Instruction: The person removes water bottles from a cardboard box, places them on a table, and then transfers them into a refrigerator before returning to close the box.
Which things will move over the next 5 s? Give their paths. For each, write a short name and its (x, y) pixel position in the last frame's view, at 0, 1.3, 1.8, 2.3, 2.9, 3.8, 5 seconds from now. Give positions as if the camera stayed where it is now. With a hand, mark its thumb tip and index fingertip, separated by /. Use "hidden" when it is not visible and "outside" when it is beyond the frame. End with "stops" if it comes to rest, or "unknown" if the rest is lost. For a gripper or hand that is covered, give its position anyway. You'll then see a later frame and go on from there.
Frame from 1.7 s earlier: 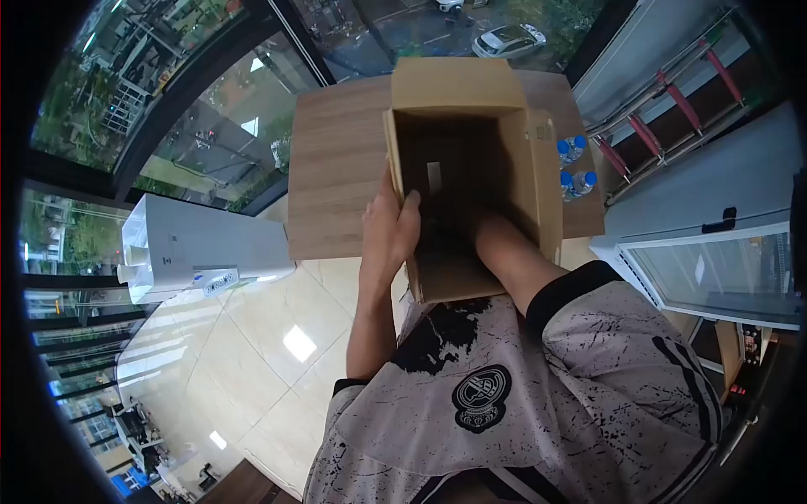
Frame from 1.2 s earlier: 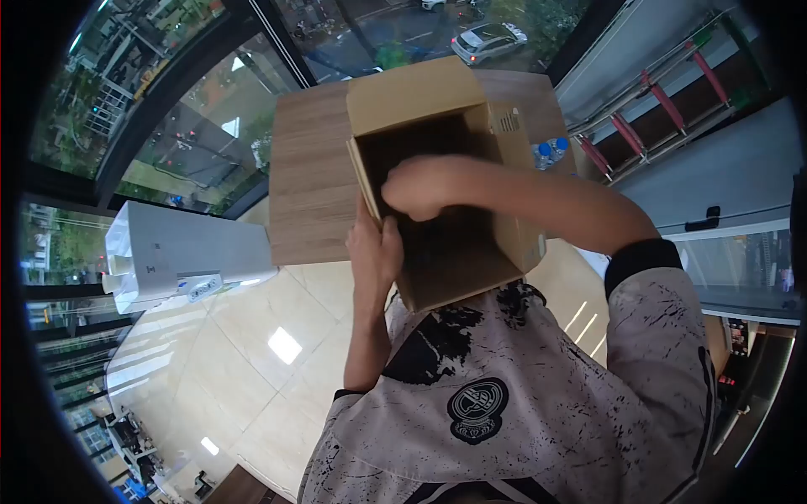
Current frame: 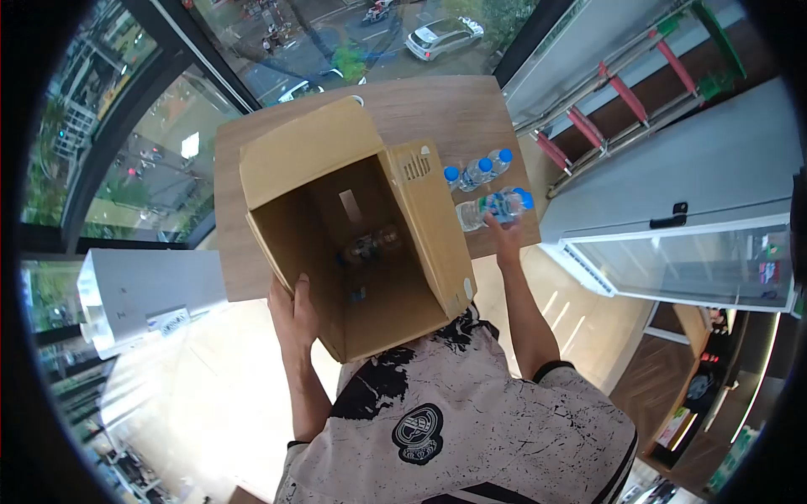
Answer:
blue-capped water bottle: (489, 209) (370, 210) (361, 226) (359, 234) (359, 229) (361, 225) hidden
blue-capped water bottle: (512, 199) (512, 199) (512, 199) (512, 199) (512, 199) (512, 199) (455, 205)
left hand: (300, 279)/(296, 263) (289, 250)/(285, 239) (287, 257)/(286, 250) (286, 255)/(287, 248) (289, 256)/(289, 247) (298, 263)/(285, 249) (319, 280)/(274, 237)
right hand: (487, 216)/(504, 199) (369, 240)/(361, 220) (356, 230)/(348, 207) (352, 228)/(348, 208) (352, 223)/(350, 208) (529, 213)/(541, 202) (445, 253)/(453, 168)

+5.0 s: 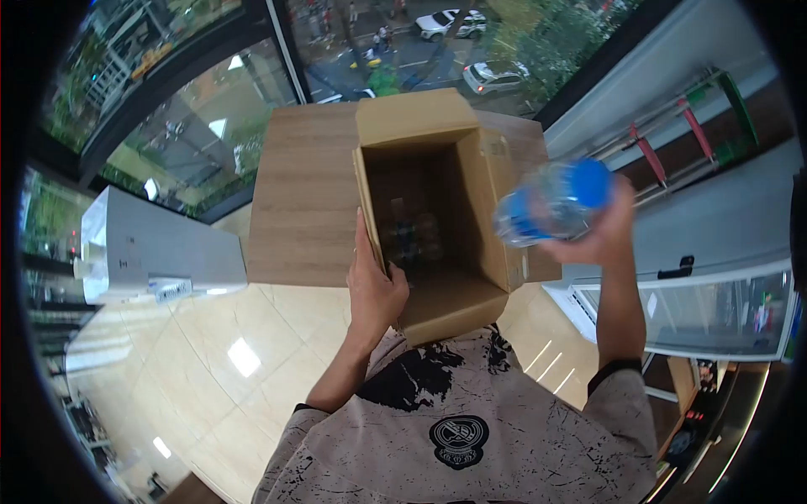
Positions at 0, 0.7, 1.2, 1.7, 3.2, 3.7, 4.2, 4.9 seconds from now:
cardboard box: (436, 217) (430, 228) (435, 228) (437, 224) (406, 229) (419, 229) (435, 217) (414, 227)
blue-capped water bottle: (552, 204) (400, 210) hidden hidden hidden hidden hidden hidden
blue-capped water bottle: (529, 202) (529, 202) (529, 202) (529, 202) (501, 212) (508, 219) (586, 159) hidden
left hand: (385, 264)/(357, 210) (389, 285)/(364, 228) (388, 296)/(363, 239) (387, 295)/(366, 237) (371, 296)/(357, 252) (379, 303)/(364, 256) (385, 287)/(360, 235) (407, 293)/(369, 246)
right hand: (541, 241)/(556, 175) (407, 217)/(393, 197) (395, 200)/(389, 192) (395, 188)/(390, 185) (503, 215)/(521, 216) (503, 221)/(521, 219) (565, 186)/(587, 132) (428, 196)/(418, 184)

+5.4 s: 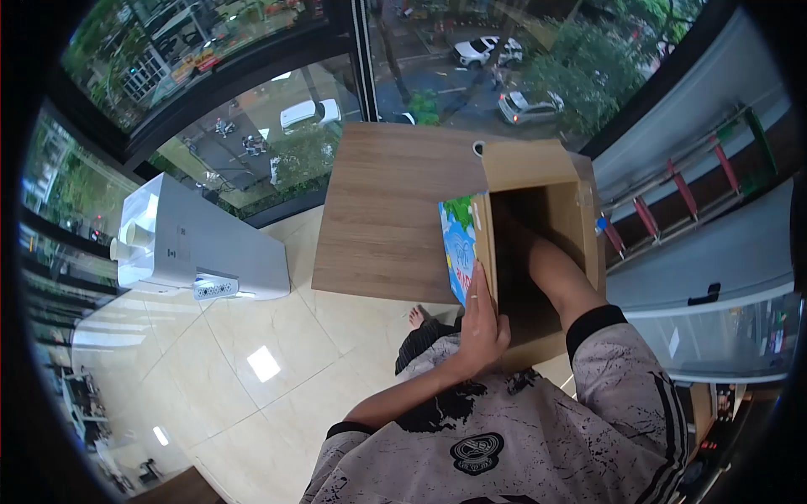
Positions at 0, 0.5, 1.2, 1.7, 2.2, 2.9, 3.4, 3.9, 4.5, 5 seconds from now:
cardboard box: (525, 249) (530, 248) (524, 244) (507, 221) (500, 219) (504, 220) (510, 218) (510, 217) (518, 213) (504, 220)
blue-capped water bottle: (588, 228) (588, 228) (588, 228) (588, 228) (588, 228) (566, 235) (634, 186) (503, 233) hidden hidden
left hand: (496, 318)/(477, 268) (491, 312)/(476, 260) (484, 302)/(468, 252) (479, 258)/(459, 213) (469, 256)/(450, 217) (465, 259)/(451, 223) (475, 256)/(452, 214) (497, 292)/(462, 264) (509, 295)/(479, 262) (486, 265)/(442, 237)
right hand: (475, 214)/(472, 208) (470, 204)/(467, 200) (479, 212)/(475, 211) (493, 216)/(485, 204) (604, 244)/(604, 241) (552, 234)/(568, 234) (621, 209)/(613, 155) (517, 248)/(491, 225) (475, 264)/(464, 251) (580, 169)/(576, 162)

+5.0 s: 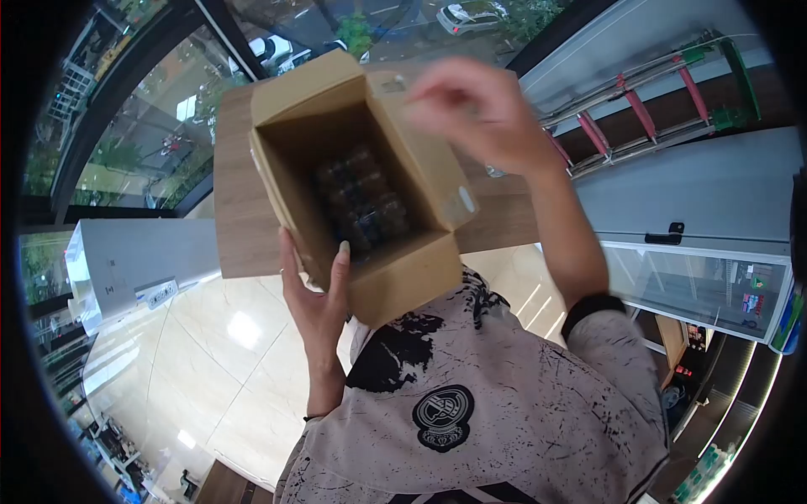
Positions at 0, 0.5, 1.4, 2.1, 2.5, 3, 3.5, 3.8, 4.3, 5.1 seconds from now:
cardboard box: (359, 189) (350, 184) (347, 185) (342, 184) (346, 180) (342, 176) (359, 168) (359, 164) (338, 174) (337, 177)
blue-capped water bottle: (496, 170) (498, 164) (352, 163) (355, 169) hidden hidden hidden hidden hidden hidden
left hand: (341, 250)/(288, 227) (330, 229)/(276, 208) (368, 275)/(285, 223) (359, 297)/(297, 241) (355, 290)/(284, 248) (350, 279)/(303, 252) (349, 244)/(307, 226) (354, 241)/(317, 216) (306, 146)/(298, 137) (326, 110)/(306, 86)
right hand: (436, 117)/(434, 105) (480, 166)/(514, 168) (369, 192)/(339, 138) (354, 195)/(334, 181) (330, 194)/(319, 177) (337, 41)/(360, 30) (345, 109)/(343, 102) (408, 105)/(403, 96) (369, 183)/(353, 167) (337, 126)/(336, 84)

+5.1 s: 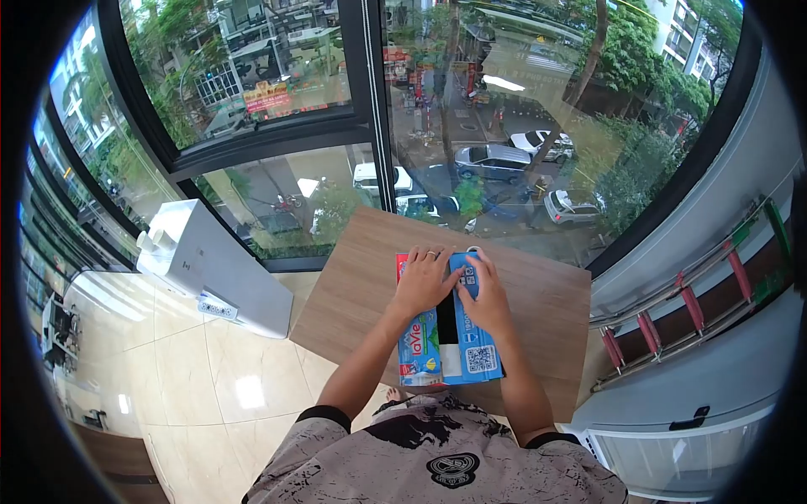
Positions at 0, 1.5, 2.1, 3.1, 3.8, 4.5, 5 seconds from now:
left hand: (459, 272)/(451, 248) (463, 271)/(456, 248) (465, 270)/(462, 248) (473, 281)/(475, 258) (467, 281)/(462, 258) (471, 287)/(470, 265) (431, 288)/(444, 264)
right hand: (462, 286)/(473, 257) (460, 390)/(479, 349) (448, 388)/(466, 355) (428, 390)/(449, 362) (471, 340)/(490, 320) (445, 350)/(477, 313) (513, 357)/(538, 328)

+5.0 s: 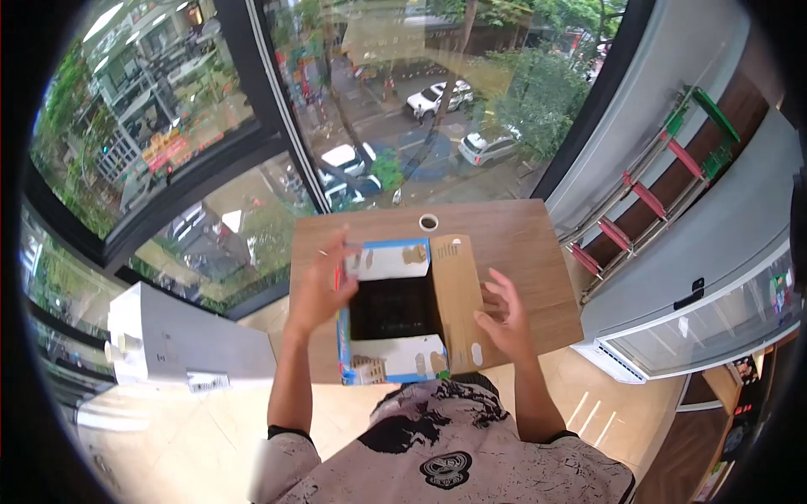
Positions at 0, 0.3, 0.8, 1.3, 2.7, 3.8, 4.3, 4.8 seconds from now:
cardboard box: (401, 310) (380, 306) (346, 304) (371, 306) (335, 315) (377, 315) (392, 313) (392, 313)
left hand: (357, 281)/(359, 252) (315, 311)/(318, 287) (332, 300)/(330, 285) (362, 273)/(370, 242) (402, 396)/(394, 380) (378, 376)/(377, 356) (374, 368)/(370, 348) (432, 289)/(433, 243)
right hand: (474, 318)/(487, 277) (468, 337)/(454, 309) (417, 410)/(417, 388) (415, 392)/(393, 376) (396, 336)/(379, 321) (514, 287)/(526, 270) (507, 284)/(519, 266) (513, 281)/(524, 261)

